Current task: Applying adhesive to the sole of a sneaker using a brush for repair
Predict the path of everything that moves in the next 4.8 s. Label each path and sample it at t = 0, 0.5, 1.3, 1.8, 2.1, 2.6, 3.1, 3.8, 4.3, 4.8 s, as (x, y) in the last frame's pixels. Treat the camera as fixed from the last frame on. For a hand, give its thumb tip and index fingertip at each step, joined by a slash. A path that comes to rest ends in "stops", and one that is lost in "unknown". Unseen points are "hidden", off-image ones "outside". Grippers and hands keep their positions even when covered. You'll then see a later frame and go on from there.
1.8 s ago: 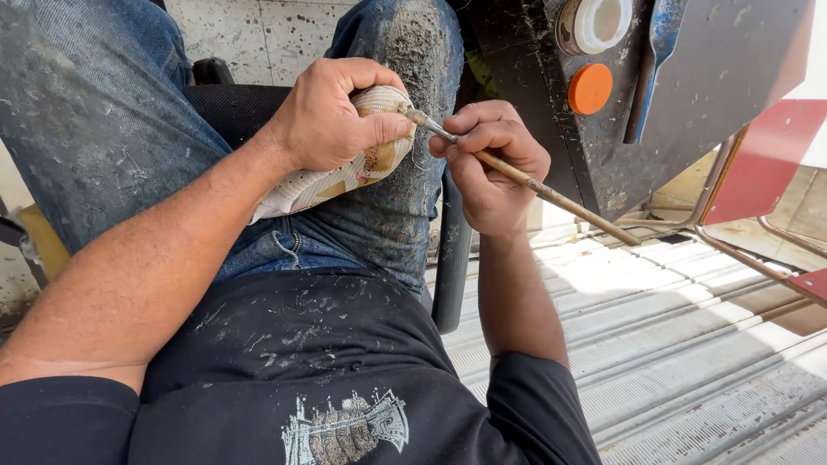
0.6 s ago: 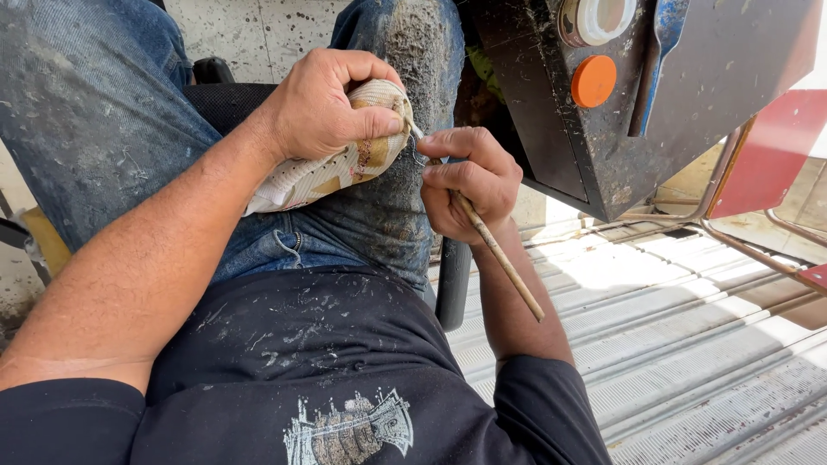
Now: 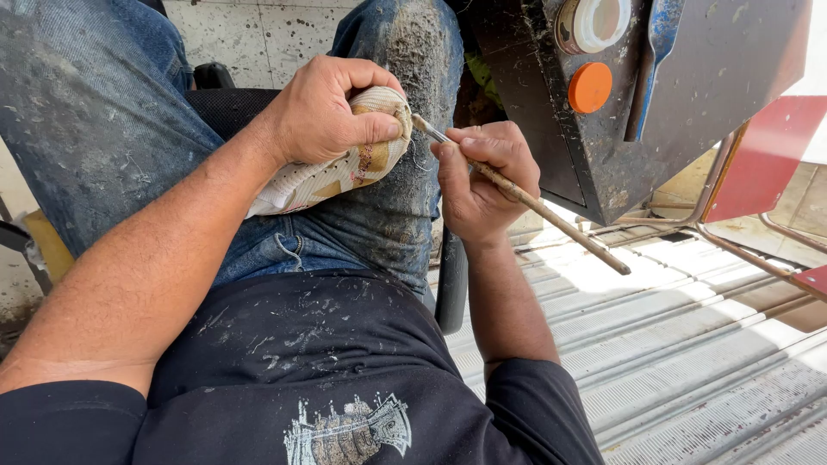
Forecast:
white and pink cleated sneaker: (339, 164) (340, 166) (340, 177) (334, 183) (331, 182) (331, 180) (328, 185) (316, 171) (315, 168) (313, 164)
long wooden-handled glue brush: (519, 194) (475, 210) (447, 238) (444, 239) (473, 215) (470, 213) (464, 216) (409, 247) (438, 235) (621, 192)
left hand: (396, 126)/(402, 99) (397, 128)/(402, 101) (404, 169)/(406, 111) (388, 150)/(387, 121) (388, 148)/(385, 119) (384, 151)/(386, 120) (379, 154)/(387, 120) (365, 155)/(366, 109) (359, 144)/(367, 110) (365, 134)/(368, 100)
right hand: (443, 140)/(465, 149) (424, 150)/(438, 159) (410, 174)/(415, 181) (407, 179)/(405, 181) (423, 165)/(436, 173) (416, 162)/(430, 175) (406, 158)/(418, 169) (382, 188)/(387, 196) (394, 175)/(404, 187) (558, 140)/(569, 154)

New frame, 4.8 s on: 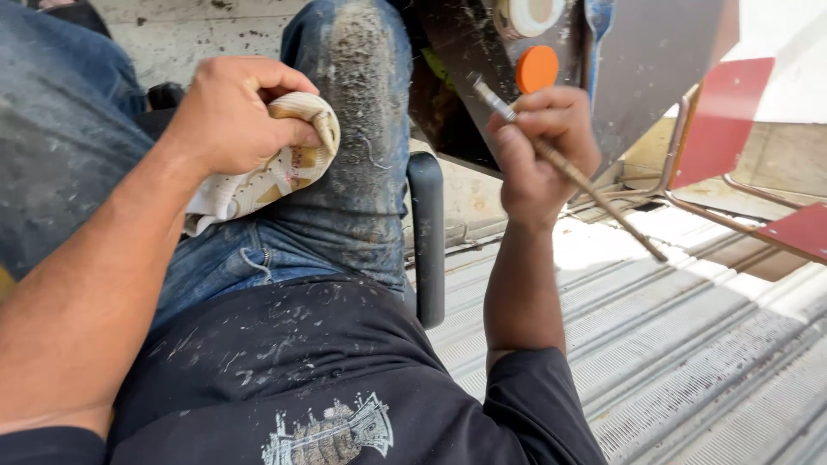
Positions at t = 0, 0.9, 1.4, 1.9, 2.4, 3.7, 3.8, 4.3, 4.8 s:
white and pink cleated sneaker: (269, 173) (314, 175) (321, 174) stops
long wooden-handled glue brush: (566, 168) (652, 31) (594, 108) (507, 160) (505, 180) (521, 174) (500, 177) (465, 183) (474, 197)
left hand: (318, 137)/(316, 103) (380, 129)/(374, 90) (383, 123)/(375, 88) (383, 126)/(377, 92) stops
right hand: (502, 124)/(513, 136) (600, 10)/(615, 11) (578, 71)/(584, 89) (439, 121)/(452, 126) (434, 137)/(445, 151) (439, 129)/(456, 138) (427, 127)/(441, 137) (413, 126)/(423, 132) (418, 141)/(430, 151)

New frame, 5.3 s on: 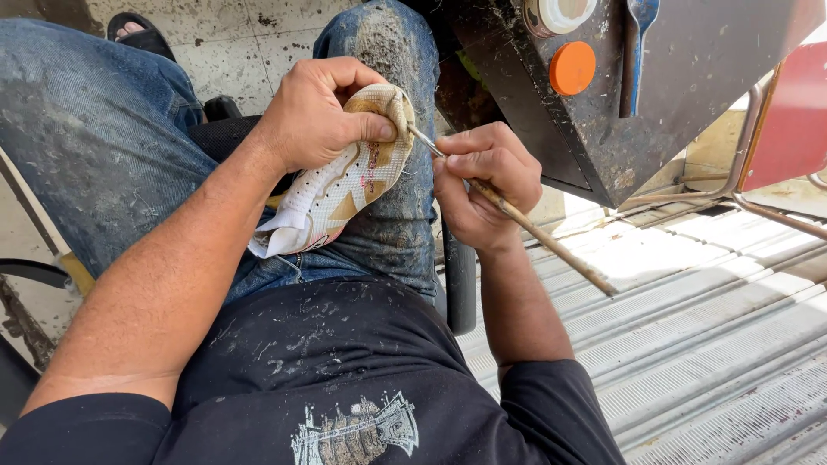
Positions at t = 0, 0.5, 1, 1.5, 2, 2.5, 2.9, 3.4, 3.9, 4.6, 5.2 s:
white and pink cleated sneaker: (341, 181) (341, 180) (347, 182) (344, 179) (344, 178) (351, 209) (296, 227) (297, 225) (259, 209) (292, 159) (352, 104)
long wooden-handled glue brush: (507, 208) (532, 205) (511, 225) (448, 224) (476, 197) (496, 163) (380, 322) (385, 297) (365, 284) (413, 134) (432, 98)
left hand: (398, 132)/(390, 100) (402, 131)/(392, 99) (405, 135)/(397, 106) (401, 131)/(390, 101) (401, 130)/(391, 101) (397, 160)/(379, 122) (315, 226)/(325, 201) (299, 214)/(309, 194) (280, 234)/(281, 169) (319, 171)/(295, 76) (350, 119)/(333, 110)
right hand: (439, 152)/(452, 169) (451, 154)/(464, 170) (436, 165)/(451, 182) (416, 164)/(426, 176) (423, 129)/(435, 148) (440, 171)/(429, 141) (335, 245)/(337, 201) (328, 265)/(326, 188) (289, 248)/(296, 194) (339, 158)/(335, 139) (387, 135)/(379, 109)

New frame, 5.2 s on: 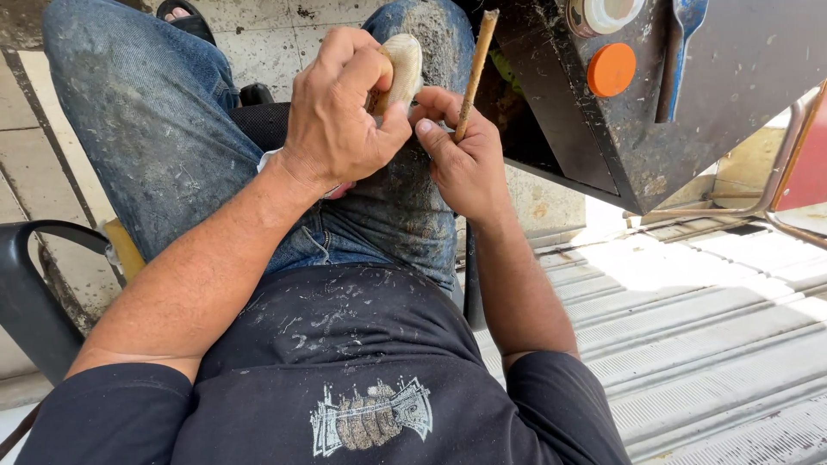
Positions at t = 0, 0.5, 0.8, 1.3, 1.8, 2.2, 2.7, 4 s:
white and pink cleated sneaker: (393, 90) (376, 124) (367, 128) (369, 106) (398, 124) (378, 139) (394, 128) (408, 113)
long wooden-handled glue brush: (470, 90) (455, 96) (536, 103) (715, 124) (729, 135) (708, 135) (730, 127) (654, 135)
left hand: (390, 104)/(376, 94) (404, 76)/(384, 87) (399, 75)/(386, 86) (393, 130)/(374, 90) (426, 139)/(413, 101) (410, 114)/(408, 99) (404, 105)/(403, 115) (401, 103)/(398, 120)
right hand: (423, 124)/(417, 99) (412, 117)/(407, 100) (485, 93)/(451, 104) (667, 60)/(642, 74) (656, 65)/(652, 83) (636, 71)/(634, 87) (652, 68)/(659, 74) (622, 95)/(618, 95)

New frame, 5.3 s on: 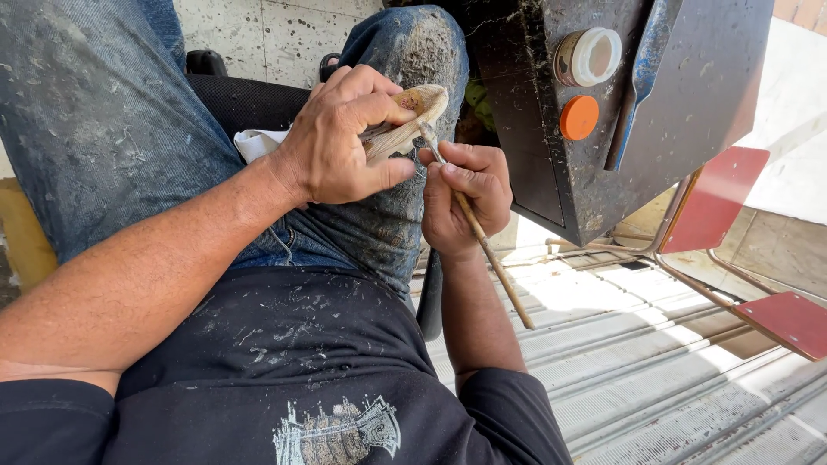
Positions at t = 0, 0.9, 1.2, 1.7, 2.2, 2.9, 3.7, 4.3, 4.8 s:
white and pink cleated sneaker: (385, 136) (388, 135) (389, 136) (389, 139) (391, 142) (391, 141) (365, 160) (364, 163) (357, 167)
long wooden-handled glue brush: (476, 226) (494, 219) (489, 214) (424, 240) (470, 236) (511, 196) (521, 105) (515, 108) (510, 153)
left hand: (408, 158)/(410, 120) (400, 159)/(411, 116) (400, 158)/(412, 118) (411, 155)/(413, 121) (407, 162)/(412, 123) (408, 160)/(413, 121) (416, 117)/(397, 122) (415, 118)/(398, 97) (395, 136)/(403, 71)
right hand: (437, 164)/(445, 175) (449, 169)/(462, 181) (442, 164)/(455, 175) (416, 165)/(422, 176) (433, 165)/(444, 177) (446, 156)/(464, 165) (442, 114)/(446, 111) (440, 116)/(444, 113) (388, 158)/(421, 128)

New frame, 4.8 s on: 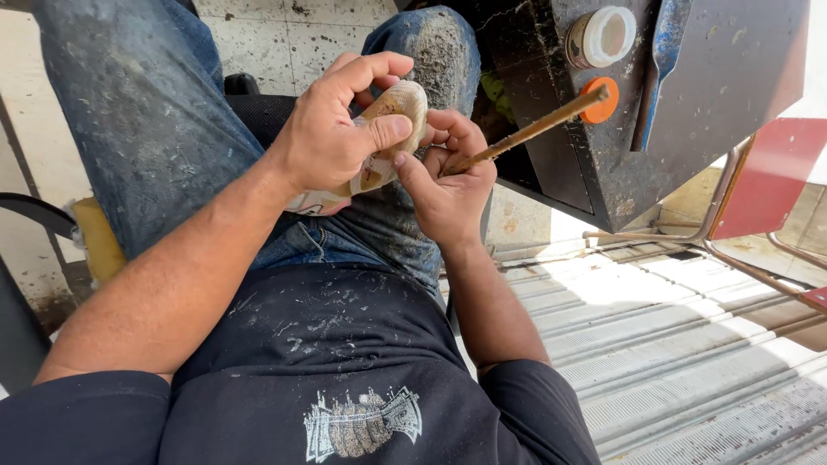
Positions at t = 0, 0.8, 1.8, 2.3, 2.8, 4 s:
white and pink cleated sneaker: (372, 161) (285, 194) (293, 186) (360, 195) (298, 185) (286, 186)
long wooden-handled glue brush: (517, 137) (408, 309) (420, 273) (437, 245) (504, 210) (479, 202)
left hand: (405, 130)/(409, 68) (291, 211)/(275, 159) (309, 197)/(305, 160) (375, 213)/(378, 163) (409, 202)/(391, 175) (393, 188)/(387, 163)
right hand: (400, 151)/(429, 120) (329, 212)/(344, 201) (343, 202)/(340, 188) (382, 226)/(376, 166) (420, 204)/(417, 184) (417, 187)/(416, 176)

